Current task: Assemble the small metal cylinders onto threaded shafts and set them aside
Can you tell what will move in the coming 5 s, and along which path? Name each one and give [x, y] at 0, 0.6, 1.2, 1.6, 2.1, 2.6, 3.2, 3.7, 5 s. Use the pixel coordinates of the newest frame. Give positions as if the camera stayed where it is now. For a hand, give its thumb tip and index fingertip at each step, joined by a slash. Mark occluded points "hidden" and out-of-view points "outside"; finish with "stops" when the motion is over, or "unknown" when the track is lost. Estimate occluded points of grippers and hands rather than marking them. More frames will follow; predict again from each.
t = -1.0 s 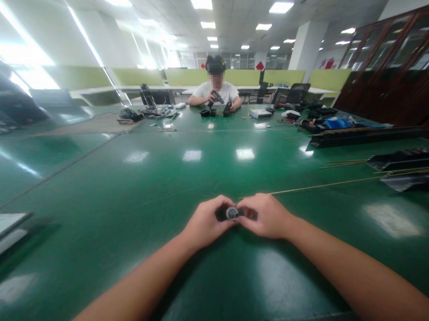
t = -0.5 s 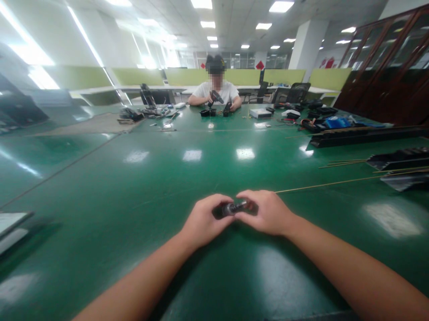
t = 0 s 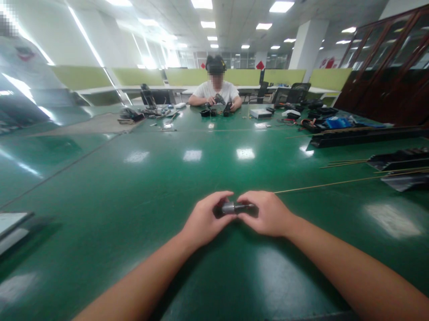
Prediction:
left hand: [234, 215]/[234, 198] [236, 218]/[234, 208] [236, 217]/[235, 207] [235, 216]/[234, 205] [235, 216]/[235, 205] [235, 217]/[234, 206] [234, 215]/[233, 205] [232, 214]/[232, 204] [228, 211]/[228, 200]

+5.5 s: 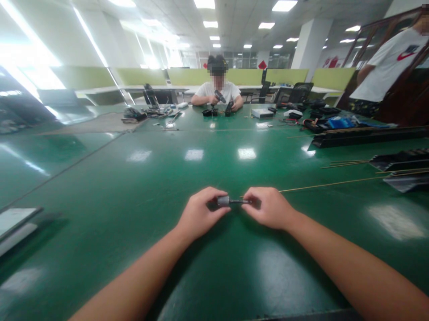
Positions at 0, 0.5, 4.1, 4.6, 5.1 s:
metal cylinder with shaft: [225, 201] [224, 201] [34, 281] [96, 240] [134, 215]
right hand: [246, 207]/[246, 205] [246, 207]/[246, 205] [236, 236]/[237, 225] stops

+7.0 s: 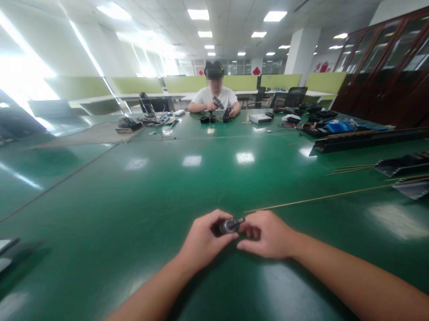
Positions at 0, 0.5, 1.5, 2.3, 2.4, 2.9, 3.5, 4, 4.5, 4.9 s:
metal cylinder with shaft: [229, 226] [228, 231] [231, 234] [231, 233] [231, 232] [231, 234] [229, 233] [228, 232] [226, 230] [225, 228]
small dark threaded metal piece: [253, 234] [252, 232] [253, 233] [253, 232] [252, 231] [252, 232] [251, 231] [250, 229] [249, 226] [249, 224]
right hand: [239, 248]/[245, 238] [242, 245]/[242, 235] [245, 241]/[240, 232] [245, 242]/[241, 233] [245, 241]/[241, 233] [246, 241]/[241, 234] [247, 239]/[242, 235] [246, 236]/[244, 232] [245, 233]/[244, 230] [247, 231]/[245, 229]

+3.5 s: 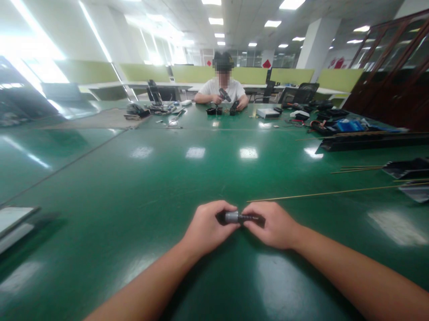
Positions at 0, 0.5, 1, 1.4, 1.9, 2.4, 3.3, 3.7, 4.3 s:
metal cylinder with shaft: [233, 217] [232, 216] [229, 213] [228, 212] [227, 210] [225, 209] [205, 197] [169, 218] [54, 283]

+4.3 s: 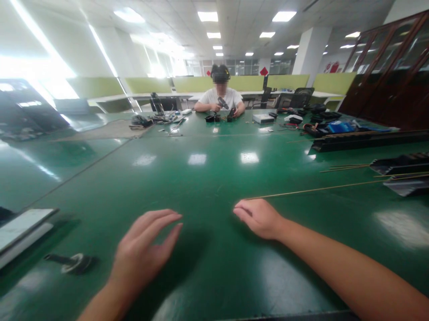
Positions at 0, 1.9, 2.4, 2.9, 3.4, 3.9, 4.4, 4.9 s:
metal cylinder with shaft: [75, 263] [75, 263] [149, 239] [195, 225] [226, 214] [229, 216] stops
right hand: [236, 214]/[235, 217] [231, 232]/[234, 228] [231, 232]/[234, 228] [234, 220]/[240, 221] [237, 222]/[241, 220] [236, 226]/[239, 224] [234, 224]/[238, 224] [234, 222]/[240, 224]

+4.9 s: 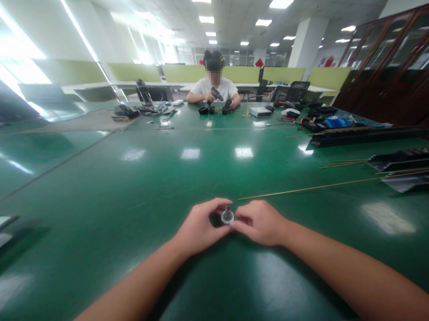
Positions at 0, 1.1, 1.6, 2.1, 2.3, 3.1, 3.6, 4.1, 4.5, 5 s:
left hand: [232, 225]/[233, 205] [230, 226]/[232, 205] [226, 225]/[232, 205] [228, 226]/[232, 206] [227, 225]/[231, 208] [229, 227]/[229, 220] [223, 223]/[226, 216] [226, 223]/[228, 218] [230, 223]/[230, 216] [229, 223]/[231, 214]
right hand: [233, 226]/[239, 227] [233, 228]/[238, 228] [233, 229]/[238, 228] [234, 231]/[240, 230] [234, 230]/[241, 229] [232, 232]/[236, 230] [234, 231]/[237, 225] [236, 226]/[235, 219] stops

